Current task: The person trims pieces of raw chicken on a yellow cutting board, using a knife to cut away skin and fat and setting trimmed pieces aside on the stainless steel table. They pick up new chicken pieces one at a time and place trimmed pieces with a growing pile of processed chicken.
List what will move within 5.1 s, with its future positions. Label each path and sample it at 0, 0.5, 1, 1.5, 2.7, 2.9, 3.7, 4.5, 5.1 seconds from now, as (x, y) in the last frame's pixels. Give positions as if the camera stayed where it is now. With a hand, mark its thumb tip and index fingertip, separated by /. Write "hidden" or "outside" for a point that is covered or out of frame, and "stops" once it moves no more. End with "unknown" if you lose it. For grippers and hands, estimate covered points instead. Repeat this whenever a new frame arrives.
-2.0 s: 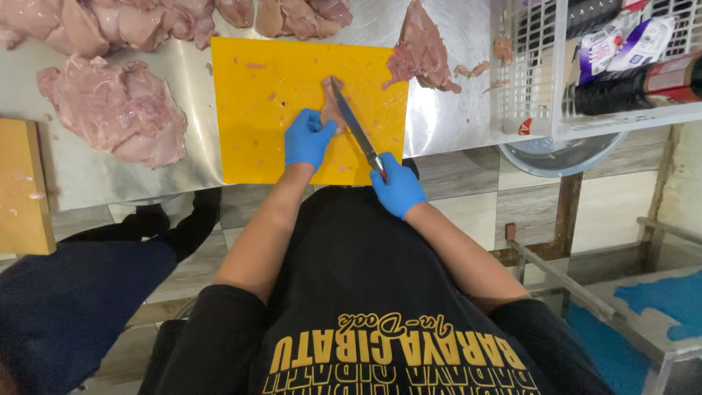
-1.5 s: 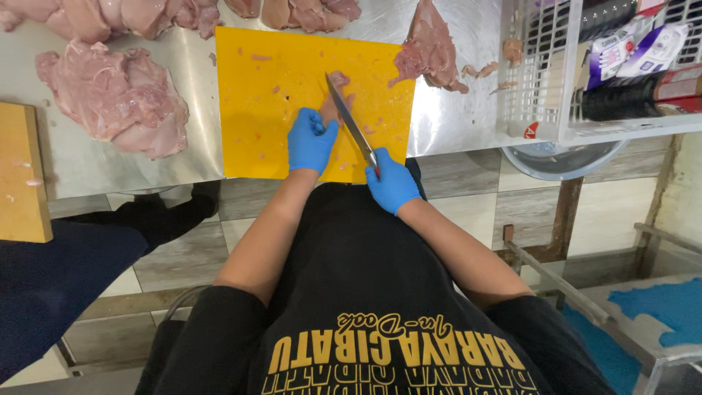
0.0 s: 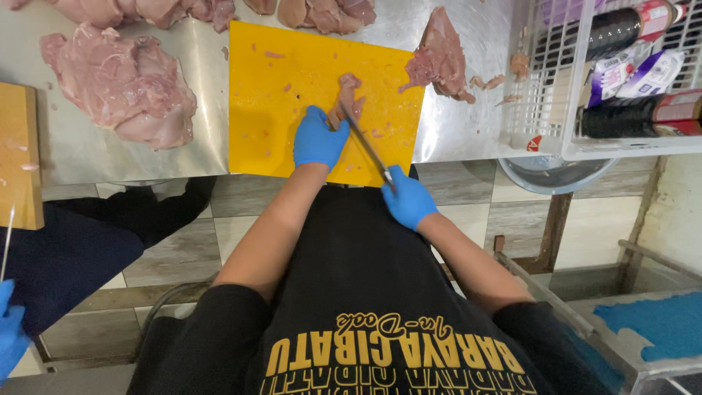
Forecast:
knife with red handle: (371, 151) (406, 121) (406, 134) (402, 127) (423, 123) (430, 110) (445, 94) (464, 172) (467, 179)
narrow strip of raw chicken: (348, 99) (345, 100) (347, 101) (348, 101) (368, 100) (385, 123) (344, 67) hidden hidden
large raw chicken piece: (441, 58) (441, 58) (441, 58) (441, 58) (441, 58) (441, 58) (441, 58) (450, 56) (463, 41)
small raw chicken slice: hidden (322, 104) (334, 116) (320, 99) hidden hidden hidden hidden hidden
left hand: (344, 123)/(324, 122) (323, 105)/(327, 104) (338, 120)/(330, 111) (327, 110)/(323, 114) (366, 102)/(370, 95) (378, 124)/(392, 112) (333, 46)/(357, 39) (444, 58)/(416, 55) (452, 40)/(439, 36)
right hand: (384, 187)/(388, 172) (402, 166)/(404, 156) (403, 173)/(409, 160) (401, 166)/(411, 158) (409, 155)/(413, 156) (410, 140)/(414, 128) (416, 119)/(424, 114) (442, 186)/(447, 187) (443, 193)/(449, 191)

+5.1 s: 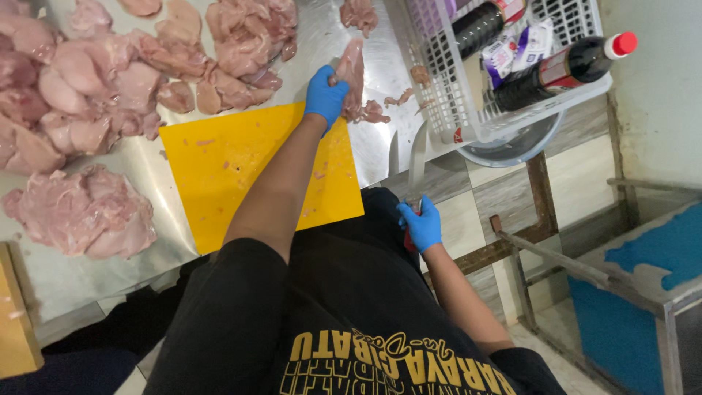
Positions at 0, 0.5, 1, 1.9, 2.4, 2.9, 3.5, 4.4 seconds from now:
knife with red handle: (415, 184) (385, 166) (380, 171) (366, 155) (371, 150) (312, 173) (305, 184) (318, 170)
large raw chicken piece: (350, 79) (278, 141) (297, 157) (303, 145) (292, 140) stops
left hand: (349, 77)/(337, 78) (301, 164)/(292, 132) (298, 174)/(280, 164) (289, 139)/(283, 145) (275, 154)/(262, 159) (268, 158)/(260, 163) (270, 155)/(263, 158) (266, 150)/(259, 149)
right hand: (399, 204)/(404, 201) (376, 193)/(381, 187) (372, 195)/(377, 191) (364, 183)/(369, 180) (370, 176)/(370, 172) (327, 198)/(336, 195) (313, 205)/(320, 196) (329, 197)/(340, 197)

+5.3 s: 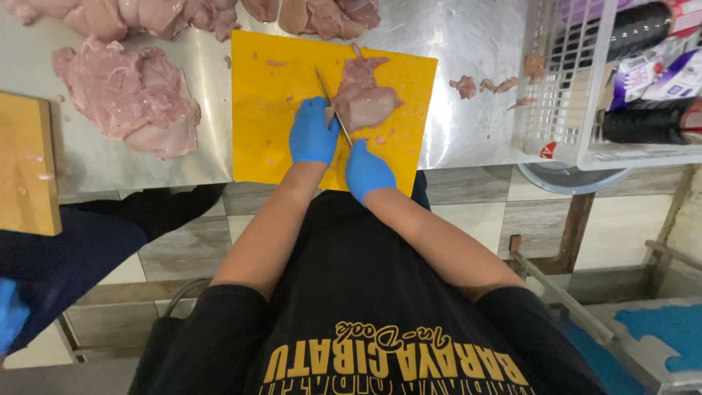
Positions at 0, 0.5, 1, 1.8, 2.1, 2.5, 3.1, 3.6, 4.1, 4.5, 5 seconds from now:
knife with red handle: (339, 118) (396, 155) (374, 131) (357, 98) (370, 156) (398, 199) (367, 116) (362, 138) (348, 126) (411, 160) (394, 142)
thin raw chicken slice: (330, 113) (274, 40) hidden hidden hidden hidden hidden hidden hidden hidden hidden
thin raw chicken slice: hidden hidden hidden hidden hidden (346, 103) (318, 105) (301, 101) (280, 106) hidden hidden
left hand: (334, 116)/(324, 109) (293, 51)/(270, 37) (356, 104)/(349, 98) (354, 103)/(347, 93) (354, 101)/(346, 95) (343, 107)/(343, 93) (308, 102)/(316, 94) (290, 98)/(297, 93) (268, 98)/(277, 96) (352, 83)/(353, 65) (367, 97)/(358, 97)
right hand: (354, 162)/(361, 152) (399, 186)/(402, 186) (377, 164)/(388, 161) (359, 139)/(371, 138) (376, 183)/(388, 177) (404, 220)/(409, 221) (373, 161)/(379, 145) (375, 168)/(382, 161) (366, 160)/(372, 150) (409, 190)/(411, 180) (397, 172)/(401, 180)

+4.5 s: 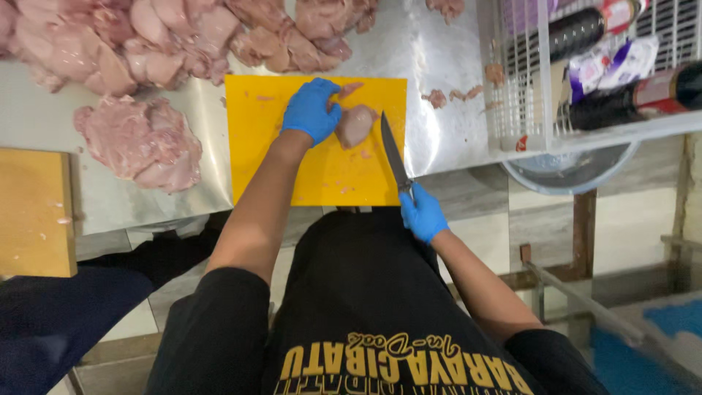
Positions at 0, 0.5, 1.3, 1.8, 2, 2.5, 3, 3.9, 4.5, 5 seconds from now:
knife with red handle: (399, 170) (380, 154) (368, 147) (367, 172) (374, 179) (393, 173) (359, 158) (353, 171) (387, 205) (362, 158)
left hand: (335, 106)/(335, 91) (351, 117)/(343, 119) (349, 117)/(343, 116) (354, 113)/(344, 106) (346, 110)/(339, 104) (330, 123)/(323, 116) (314, 118)/(311, 123) (330, 118)/(325, 122) (345, 128)/(334, 109) (323, 120)/(311, 120)
right hand: (401, 198)/(402, 189) (387, 180)/(392, 188) (371, 165)/(378, 169) (374, 188)/(380, 194) (384, 196)/(391, 200) (400, 198)/(407, 196) (361, 180)/(367, 183) (356, 186)/(366, 187) (397, 218)/(407, 224) (372, 184)/(381, 183)

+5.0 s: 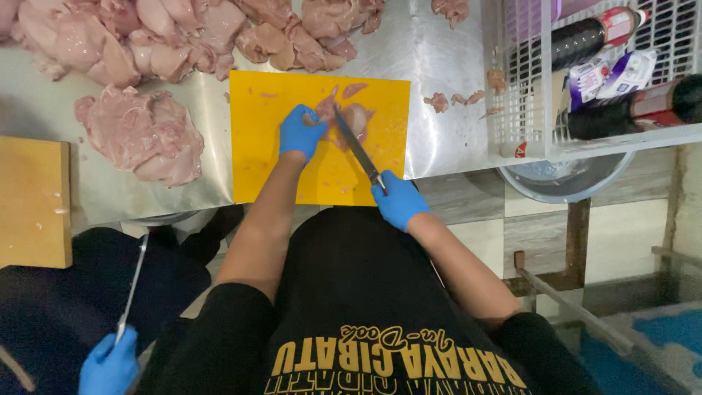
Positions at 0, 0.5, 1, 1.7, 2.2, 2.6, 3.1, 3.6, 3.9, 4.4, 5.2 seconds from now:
knife with red handle: (365, 160) (354, 154) (344, 142) (429, 154) (432, 131) stops
large raw chicken piece: (348, 121) (349, 122) (349, 120) (351, 124) (362, 127) (358, 139) (361, 149) (367, 136) (377, 126) (357, 140) (391, 120)
thin raw chicken slice: (311, 118) (303, 113) (294, 106) hidden hidden hidden hidden hidden hidden hidden hidden
left hand: (328, 121)/(316, 120) (328, 123)/(322, 126) (291, 88)/(297, 86) (344, 125)/(340, 117) (365, 132)/(355, 134) (363, 121)/(343, 129) (366, 191)/(351, 155) (375, 133)/(367, 131) (371, 117)/(362, 125) (316, 135)/(303, 135) (390, 121)/(375, 121)
right hand: (375, 186)/(384, 185) (367, 178)/(376, 171) (354, 162)/(361, 152) (428, 174)/(439, 174) (429, 148)/(441, 148) (432, 148)/(441, 149) (434, 142)/(433, 150) (434, 149)/(438, 155) (434, 152)/(438, 159) stops

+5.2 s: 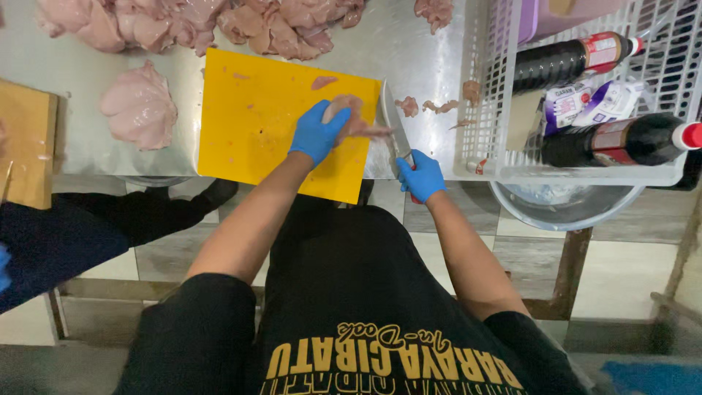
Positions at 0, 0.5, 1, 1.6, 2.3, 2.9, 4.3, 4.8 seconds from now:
knife with red handle: (399, 140) (373, 155) (353, 172) (336, 161) (320, 137) (373, 188) (356, 150) (409, 143)
large raw chicken piece: (350, 117) (332, 129) (334, 126) (338, 127) (335, 127) (333, 127) (335, 133) (335, 133)
round raw chicken slice: hidden hidden hidden hidden hidden (311, 137) (343, 165) (363, 169)
left hand: (346, 118)/(337, 117) (317, 136)/(307, 145) (323, 130)/(312, 142) (324, 136)/(314, 146) (320, 138)/(313, 148) (315, 144)/(303, 148) (354, 177)/(352, 180) (355, 145)/(373, 154)
right hand: (398, 162)/(402, 165) (377, 180)/(383, 182) (355, 194)/(357, 195) (333, 180)/(343, 178) (330, 172)/(337, 167) (386, 213)/(393, 213) (365, 179)/(370, 169) (387, 187)/(389, 174)

